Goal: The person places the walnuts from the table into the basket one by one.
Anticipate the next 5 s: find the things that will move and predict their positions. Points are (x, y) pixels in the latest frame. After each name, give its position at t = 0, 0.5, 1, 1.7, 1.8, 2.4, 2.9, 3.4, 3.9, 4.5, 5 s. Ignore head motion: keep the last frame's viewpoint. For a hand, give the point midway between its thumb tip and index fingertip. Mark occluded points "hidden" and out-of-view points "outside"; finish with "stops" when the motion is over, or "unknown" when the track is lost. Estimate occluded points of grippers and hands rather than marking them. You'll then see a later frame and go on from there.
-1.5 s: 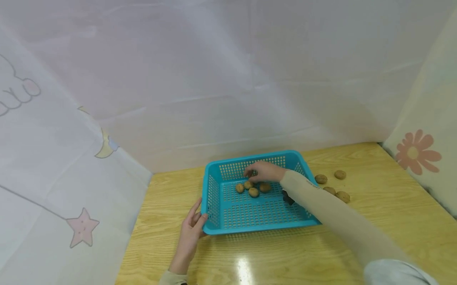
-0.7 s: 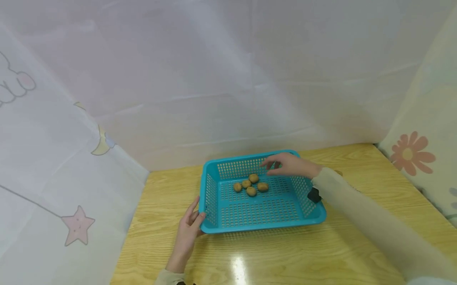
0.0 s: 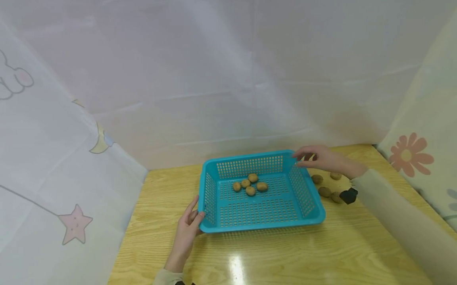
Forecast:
brown walnut: (336, 175) (336, 175) (336, 175) (335, 175) (335, 175) (328, 170) (315, 166) (289, 166) (258, 170) (240, 185) (241, 193)
right hand: (301, 163) (327, 167) (339, 173) (337, 176) (337, 176) (332, 172) (319, 168) (294, 168) (263, 173) (243, 186) (243, 195)

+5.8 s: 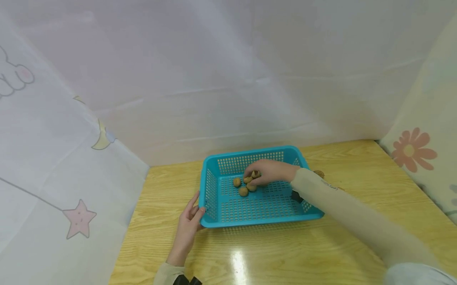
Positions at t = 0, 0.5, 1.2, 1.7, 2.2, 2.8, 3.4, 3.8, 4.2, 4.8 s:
brown walnut: (338, 193) (338, 193) (338, 193) (338, 193) (338, 192) (342, 188) (325, 175) (306, 167) (283, 164) (261, 164)
right hand: (252, 183) (277, 174) (325, 175) (342, 186) (343, 193) (346, 189) (330, 177) (310, 168) (287, 165) (264, 165)

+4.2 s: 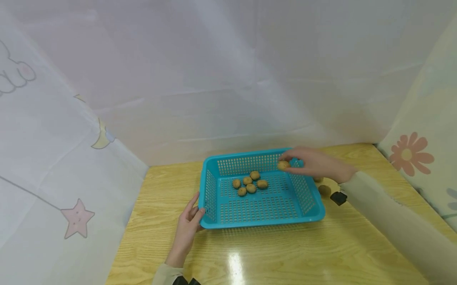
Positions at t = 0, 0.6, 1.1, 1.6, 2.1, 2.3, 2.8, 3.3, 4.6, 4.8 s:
brown walnut: (283, 165) (261, 165) (263, 171) (265, 176) stops
right hand: (287, 167) (264, 167) (265, 172) (266, 176) (270, 169) (272, 167) (294, 163) (320, 170) (327, 190) (327, 190)

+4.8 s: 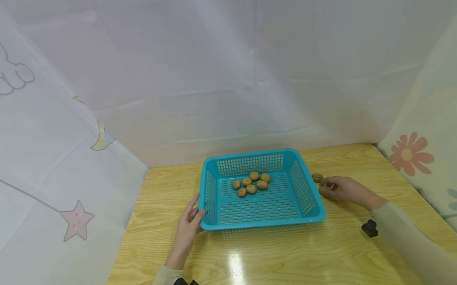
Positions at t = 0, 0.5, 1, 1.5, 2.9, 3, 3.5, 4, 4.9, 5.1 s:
brown walnut: (324, 190) (325, 181) (315, 174) (291, 169) (247, 203) (245, 207) stops
right hand: (327, 191) (329, 183) (320, 175) (296, 171) (249, 206) (247, 209) (248, 199) (260, 191) (308, 165) (319, 166)

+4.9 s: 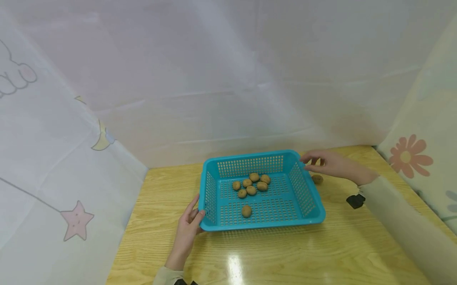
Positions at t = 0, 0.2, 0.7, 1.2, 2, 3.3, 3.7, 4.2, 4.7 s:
brown walnut: (317, 180) (317, 180) (317, 180) (317, 180) (315, 171) (266, 167) (257, 184) (258, 203) (260, 206)
right hand: (308, 166) (319, 167) (320, 176) (318, 180) (317, 172) (268, 171) (258, 187) (259, 205) (263, 198)

